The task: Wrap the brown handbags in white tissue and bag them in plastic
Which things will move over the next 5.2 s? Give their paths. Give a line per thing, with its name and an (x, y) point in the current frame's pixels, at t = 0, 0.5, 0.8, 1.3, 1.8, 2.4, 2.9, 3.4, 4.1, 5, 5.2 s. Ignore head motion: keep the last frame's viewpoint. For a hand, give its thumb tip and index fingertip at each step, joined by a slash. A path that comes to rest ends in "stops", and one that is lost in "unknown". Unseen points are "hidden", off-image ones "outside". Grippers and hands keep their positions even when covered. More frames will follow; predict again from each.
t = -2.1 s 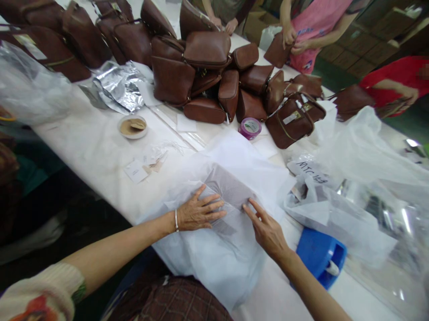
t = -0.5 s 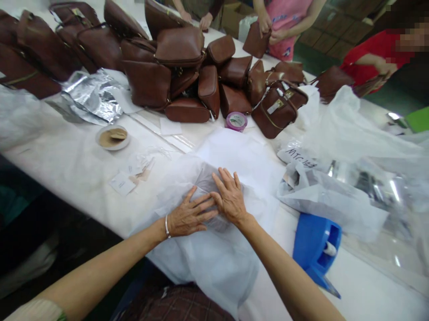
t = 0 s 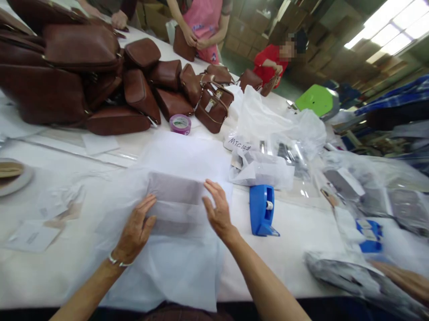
brown handbag wrapped in white tissue: (174, 204) (175, 206) (175, 207) (171, 207) (163, 209) (155, 216) (161, 212) (160, 208) (159, 203) (171, 205) (170, 201)
left hand: (154, 216)/(156, 200) (143, 207)/(144, 198) (138, 202)/(140, 198) (138, 203)/(140, 198) (135, 206)/(142, 200) (135, 210)/(137, 200) (144, 211)/(139, 198) (145, 211)/(142, 199) (144, 210)/(144, 195) (145, 211)/(145, 192) (146, 210)/(146, 191)
right hand: (207, 198)/(207, 187) (273, 222)/(270, 223) (276, 223)/(273, 223) (274, 244)/(274, 248) (168, 234)/(171, 239) (156, 207)/(146, 205) (153, 206)/(153, 194) (140, 193)/(140, 175) (154, 209)/(158, 185) (216, 190)/(217, 187) (212, 182)/(217, 181)

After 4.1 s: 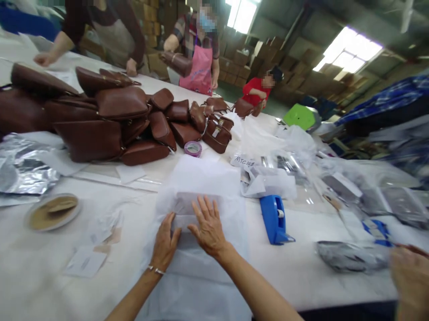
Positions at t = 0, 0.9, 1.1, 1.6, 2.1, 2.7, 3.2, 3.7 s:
left hand: (178, 227)/(175, 215) (178, 229)/(174, 212) (178, 228)/(174, 211) (180, 227)/(174, 210) (181, 229)/(176, 210) (172, 246)/(179, 219) unknown
right hand: (189, 225)/(191, 203) (234, 204)/(233, 201) (229, 198)/(232, 197) (235, 230)/(237, 218) (221, 319)/(220, 309) (188, 287)/(191, 269) unknown

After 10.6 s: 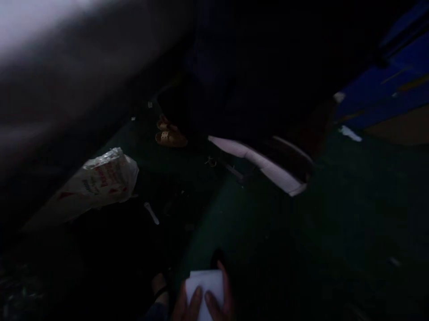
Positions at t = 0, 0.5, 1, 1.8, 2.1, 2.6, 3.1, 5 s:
small white foam pads: (204, 292) outside hidden outside outside stops

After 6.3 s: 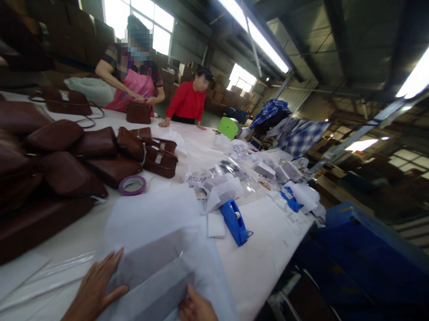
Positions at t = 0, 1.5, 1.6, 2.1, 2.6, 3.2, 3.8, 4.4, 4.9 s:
brown handbag wrapped in white tissue: (153, 275) (226, 203) (231, 191) (228, 186) stops
stack of white tissue sheets: (154, 227) (154, 227) (154, 227) (154, 227) (170, 256) (176, 276) (176, 275) (170, 271) (170, 251)
left hand: (122, 281)/(125, 255) (215, 199)/(210, 183) (221, 186)/(216, 173) (221, 180)/(214, 168) (198, 300)/(193, 260) outside outside outside unknown

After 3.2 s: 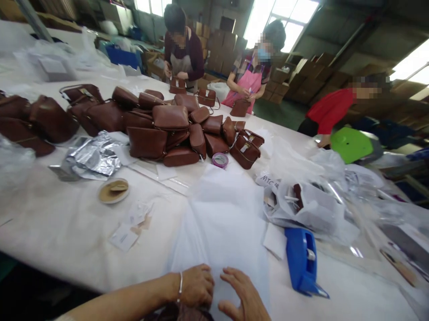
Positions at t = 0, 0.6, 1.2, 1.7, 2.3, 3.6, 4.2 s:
stack of white tissue sheets: (221, 241) (220, 240) (218, 230) (223, 212) (223, 209) (224, 215) (223, 202)
left hand: (206, 308)/(206, 308) outside/(205, 313) (210, 271)/(213, 268) unknown
right hand: (221, 304)/(219, 276) (224, 251)/(226, 236) (219, 203)/(221, 196) (215, 193)/(218, 185) (243, 187)/(249, 183) (215, 200)/(218, 187) (230, 199)/(231, 187)

